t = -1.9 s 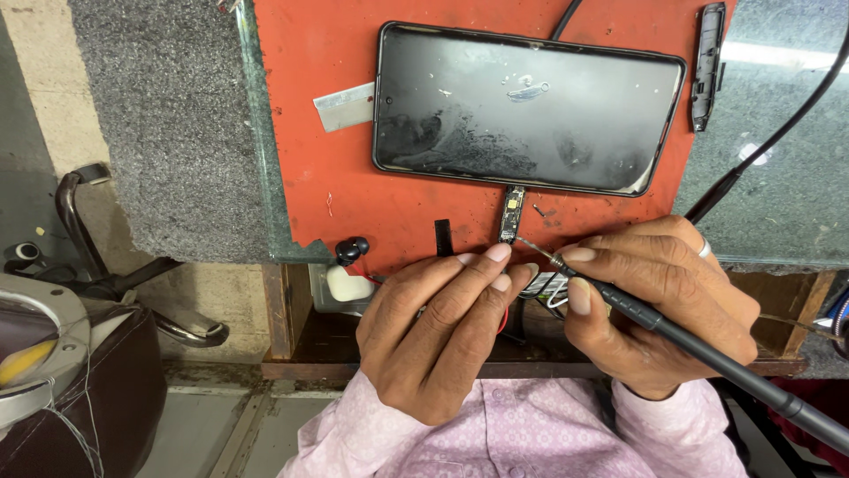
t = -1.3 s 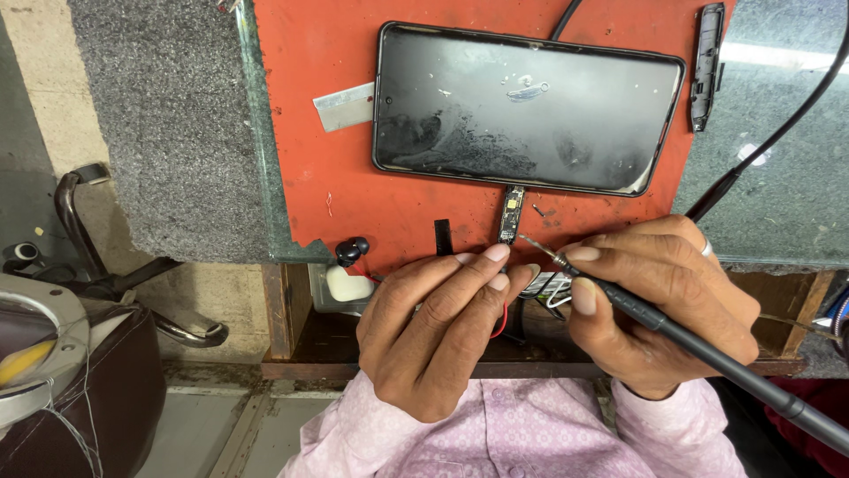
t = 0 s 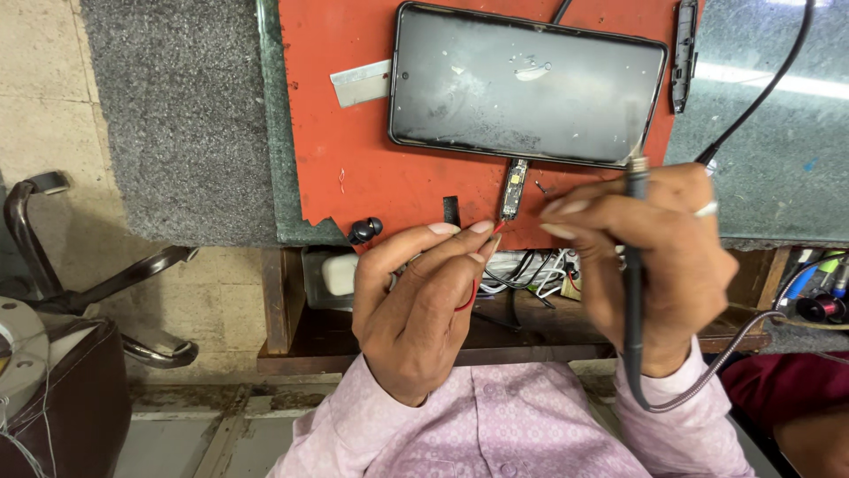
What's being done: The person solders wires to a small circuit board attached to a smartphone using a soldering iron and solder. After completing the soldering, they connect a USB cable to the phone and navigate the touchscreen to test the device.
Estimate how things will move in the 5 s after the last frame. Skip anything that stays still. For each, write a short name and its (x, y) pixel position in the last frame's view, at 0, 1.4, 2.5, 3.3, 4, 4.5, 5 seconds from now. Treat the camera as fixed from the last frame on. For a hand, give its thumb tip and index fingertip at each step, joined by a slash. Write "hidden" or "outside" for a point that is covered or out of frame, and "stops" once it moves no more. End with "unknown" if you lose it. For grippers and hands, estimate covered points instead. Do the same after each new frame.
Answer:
black soldering iron: (634, 266) (620, 297) (646, 291) (634, 289) (651, 289) (674, 297) (696, 278)
thin red wire: (472, 292) (490, 283) (504, 285) (507, 282) (509, 284) (502, 287) (501, 287)
left hand: (491, 249)/(475, 254) (521, 238)/(502, 241) (512, 246)/(512, 227) (511, 240)/(506, 223) (517, 243)/(510, 230) (513, 245)/(509, 232) (509, 242)/(510, 227)
right hand: (564, 204)/(587, 207) (542, 236)/(594, 239) (577, 226)/(625, 226) (561, 239)/(602, 233) (604, 260)/(616, 239) (639, 265)/(685, 242) (638, 252)/(643, 231)

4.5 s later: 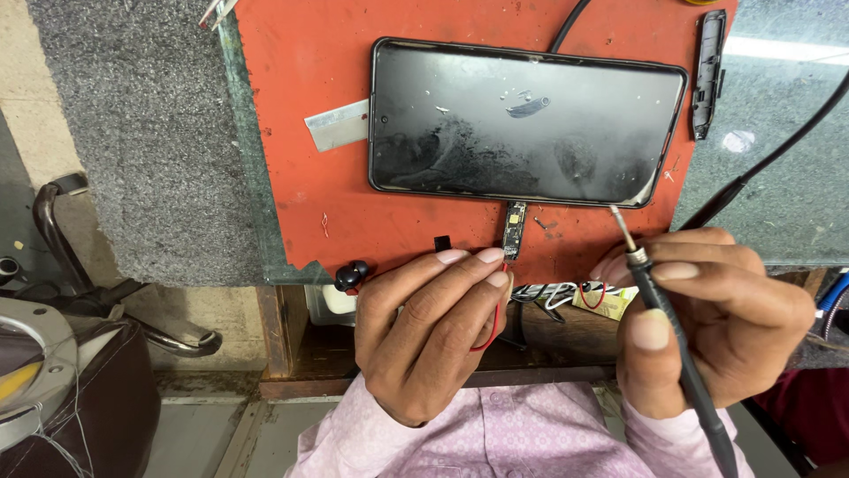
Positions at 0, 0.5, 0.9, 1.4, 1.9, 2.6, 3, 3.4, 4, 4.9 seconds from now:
black soldering iron: (678, 345) (701, 328) (703, 323) (701, 324) (696, 325) (695, 337) (704, 347) (705, 348) (701, 345) (683, 348)
left hand: (507, 280)/(499, 272) (503, 277)/(499, 268) (502, 282)/(500, 268) (503, 291)/(506, 269) (500, 295)/(503, 272) (495, 291)/(501, 272) (492, 291)/(503, 273) (494, 293)/(504, 272) (501, 297)/(505, 278) (500, 299)/(507, 279)
right hand: (639, 310)/(692, 283) (637, 298)/(646, 269) (652, 294)/(648, 274) (651, 290)/(648, 269) (644, 290)/(644, 270) (628, 290)/(638, 274) (635, 303)/(638, 281) (632, 305)/(638, 282) (632, 300)/(637, 281) (610, 292)/(620, 271)

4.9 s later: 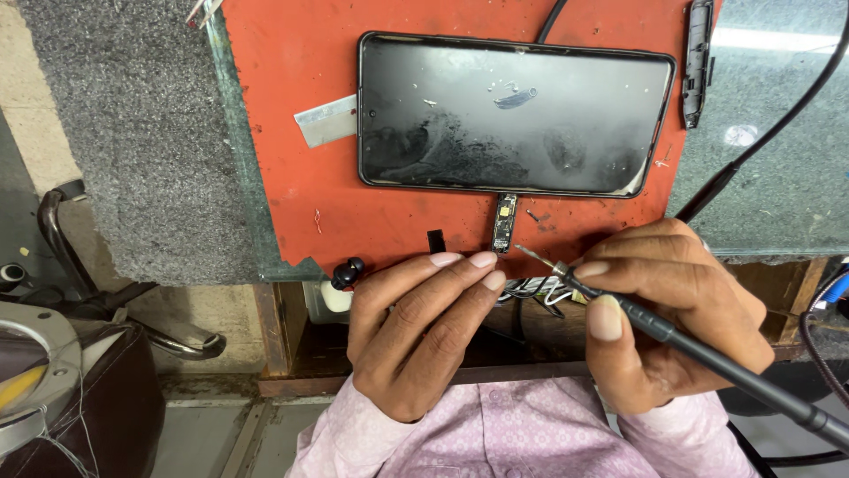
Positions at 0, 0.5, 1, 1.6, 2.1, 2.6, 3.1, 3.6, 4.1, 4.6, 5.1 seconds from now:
right hand: (603, 284)/(613, 262) (590, 276)/(599, 259) (584, 277)/(594, 259) (587, 275)/(596, 257) (583, 275)/(594, 258) (582, 274)/(590, 256) stops

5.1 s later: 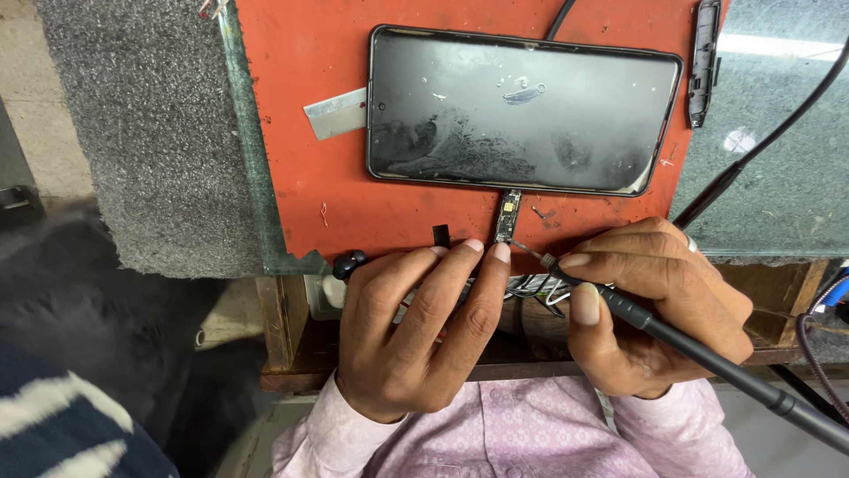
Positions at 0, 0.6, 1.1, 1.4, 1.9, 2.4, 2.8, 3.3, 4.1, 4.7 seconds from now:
black soldering iron: (671, 336) (671, 338) (672, 338) (673, 337) (669, 338) outside outside outside outside outside
left hand: (483, 274)/(501, 248) (483, 277)/(501, 245) (483, 278)/(501, 248) (483, 281)/(501, 248) (484, 281)/(498, 247) (475, 282)/(498, 253) (490, 299)/(507, 272) (490, 294)/(510, 271) stops
right hand: (585, 270)/(594, 253) (584, 269)/(593, 252) (585, 270)/(595, 254) (581, 268)/(593, 254) (577, 267)/(589, 253) (836, 265)/(820, 215) outside (847, 10)/outside (846, 7)/outside outside

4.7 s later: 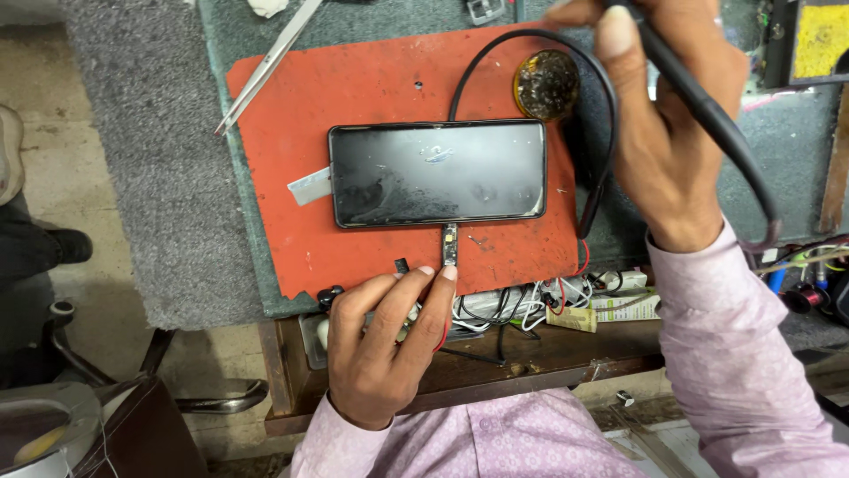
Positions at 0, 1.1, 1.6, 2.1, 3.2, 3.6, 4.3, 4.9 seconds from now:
black soldering iron: (670, 69) (655, 147) (735, 160) (626, 320) (587, 320) (589, 322) (602, 303) (586, 307)
right hand: (605, 25)/(592, 22) (614, 119)/(594, 100) (685, 117)/(674, 91) (544, 288)/(560, 260) (507, 283)/(503, 261) (506, 282)/(502, 261) (526, 273)/(528, 246) (513, 271)/(519, 254)

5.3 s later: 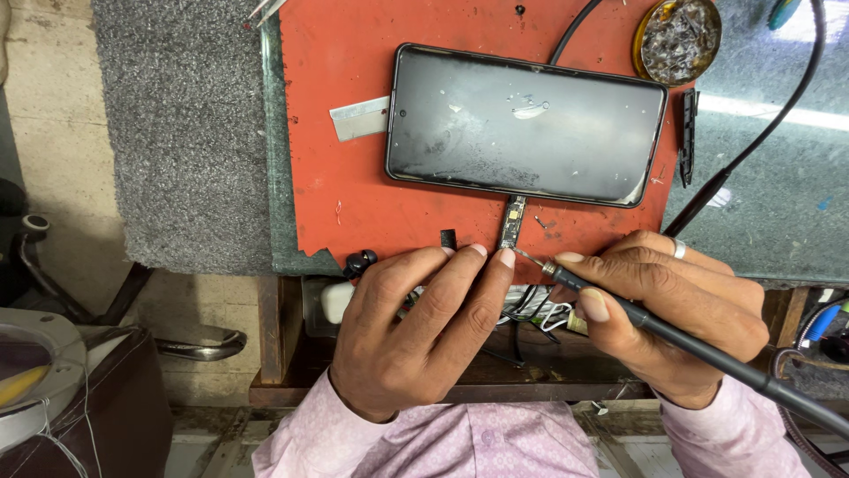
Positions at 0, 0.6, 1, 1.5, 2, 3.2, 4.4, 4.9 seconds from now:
black soldering iron: (666, 332) (667, 330) (664, 331) (674, 317) (683, 319) (665, 330) (647, 330) (639, 330)
thin red wire: hidden hidden hidden hidden (506, 325) (486, 319) stops
right hand: (578, 275)/(584, 250) (580, 272)/(584, 249) (574, 270)/(580, 244) (609, 268)/(601, 249) (625, 276)/(614, 251) (587, 287)/(596, 262) (567, 270)/(589, 262) (554, 267)/(576, 258)

